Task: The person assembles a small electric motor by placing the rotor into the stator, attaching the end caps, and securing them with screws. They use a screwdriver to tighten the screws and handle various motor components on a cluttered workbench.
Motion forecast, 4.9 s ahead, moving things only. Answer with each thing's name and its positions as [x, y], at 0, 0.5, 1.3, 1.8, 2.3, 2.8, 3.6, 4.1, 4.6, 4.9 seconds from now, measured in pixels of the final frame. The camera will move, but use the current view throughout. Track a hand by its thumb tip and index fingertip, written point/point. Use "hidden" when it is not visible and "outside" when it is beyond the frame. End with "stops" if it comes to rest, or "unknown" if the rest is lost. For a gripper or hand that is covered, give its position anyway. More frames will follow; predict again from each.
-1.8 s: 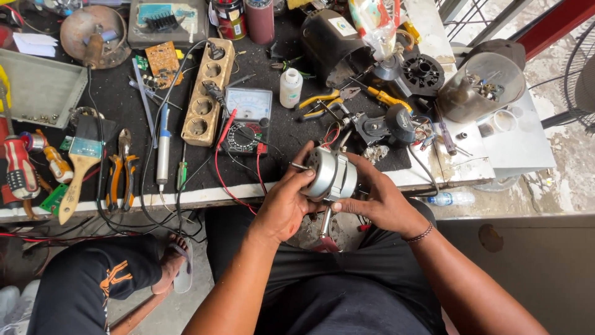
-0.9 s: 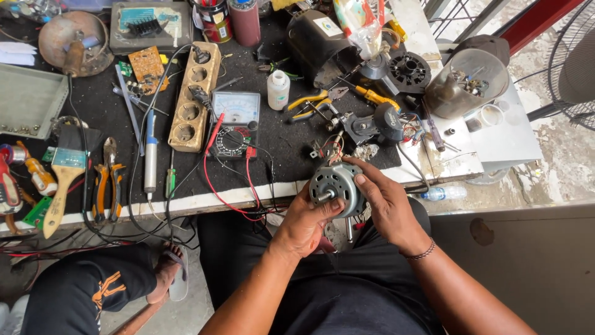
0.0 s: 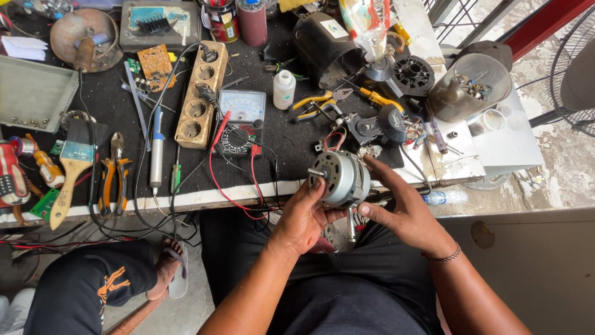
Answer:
silver electric motor with shaft and wires: [340, 179] [319, 182] [315, 175] [318, 173] [319, 176] [319, 176] [318, 174] stops
left hand: [322, 177]/[334, 171] [294, 178]/[325, 181] [285, 168]/[292, 175] [294, 173]/[296, 179] [332, 196]/[307, 147] [334, 193]/[305, 147] [331, 190]/[303, 144] [332, 192]/[305, 143] [331, 188]/[303, 142] [329, 186]/[301, 141]
right hand: [356, 206]/[365, 154] [348, 198]/[343, 191] [339, 191]/[336, 183] [341, 190]/[338, 180] [339, 193]/[335, 182] [352, 200]/[352, 190] [341, 202]/[343, 174] [346, 187]/[337, 209] [343, 187]/[333, 200] [345, 196]/[341, 182]

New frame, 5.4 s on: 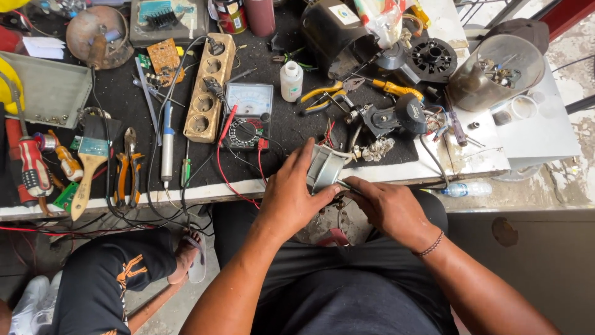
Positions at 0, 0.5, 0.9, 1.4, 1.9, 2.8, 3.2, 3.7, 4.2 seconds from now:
silver electric motor with shaft and wires: [324, 169] [324, 169] [328, 171] [328, 172] [328, 171] [317, 154] [316, 157] stops
left hand: [337, 187]/[311, 136] [337, 187]/[311, 136] [339, 192]/[313, 135] [338, 192]/[313, 143] [336, 191]/[315, 139] [326, 174]/[317, 130] [327, 177]/[309, 127] [324, 182]/[291, 128] [325, 186]/[287, 141]
right hand: [351, 195]/[347, 178] [350, 189]/[342, 200] [350, 184]/[358, 164] [354, 185]/[360, 158] [370, 195]/[375, 174] [372, 193]/[377, 177] [359, 182]/[365, 165] [355, 185]/[360, 167] [339, 182]/[344, 162]

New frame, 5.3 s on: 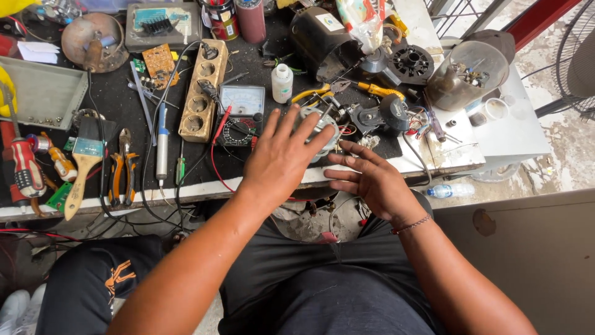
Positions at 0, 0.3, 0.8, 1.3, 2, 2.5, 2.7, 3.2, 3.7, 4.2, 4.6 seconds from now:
silver electric motor with shaft and wires: [316, 133] [324, 125] [307, 143] [307, 150] [311, 154] [314, 154] [310, 154] [311, 155] [310, 160] stops
left hand: [300, 152]/[331, 128] [323, 145]/[344, 134] [308, 169]/[326, 154] [306, 186]/[325, 169] [320, 170]/[285, 122] [318, 172]/[300, 122] [314, 171]/[296, 124] [316, 172]/[299, 126] [316, 179]/[308, 134] [317, 182]/[302, 133] [317, 181]/[301, 132]
right hand: [347, 160]/[339, 145] [352, 149]/[331, 144] [333, 167]/[321, 150] [336, 165]/[325, 151] [328, 163]/[329, 148] [359, 168]/[349, 146] [355, 160]/[352, 138] [335, 150]/[332, 140] [331, 148]/[327, 138] [340, 147]/[333, 137] [347, 149]/[337, 137]

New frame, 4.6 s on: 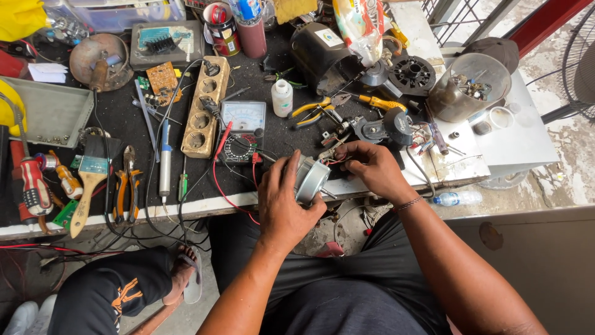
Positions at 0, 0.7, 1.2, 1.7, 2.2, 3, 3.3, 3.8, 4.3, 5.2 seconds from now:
black plastic fan housing assembly: [385, 129] [385, 129] [385, 129] [385, 129] [385, 129] [377, 133] [374, 133] [379, 142] stops
right hand: [347, 164]/[337, 152] [341, 163]/[339, 155] [343, 161]/[342, 157] [375, 171]/[372, 166] [368, 175]/[365, 168] [378, 151]/[366, 117] [372, 152]/[366, 116] [376, 161]/[368, 126] [385, 117]/[386, 113] [394, 112]/[393, 114]

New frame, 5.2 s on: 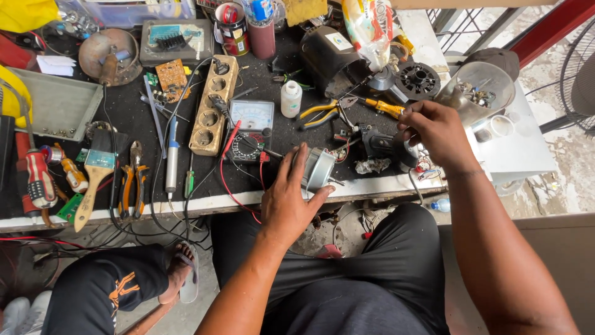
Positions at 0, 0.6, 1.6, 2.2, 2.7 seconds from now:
small metal screw: [401, 122] [373, 174] [354, 197] [352, 201] [349, 202]
left hand: [332, 188]/[304, 143] [339, 193]/[306, 150] [347, 200]/[351, 189] stops
right hand: [402, 115]/[401, 117] [376, 178]/[368, 172] [362, 196]/[352, 203] [359, 204]/[351, 209] [357, 204]/[350, 211]

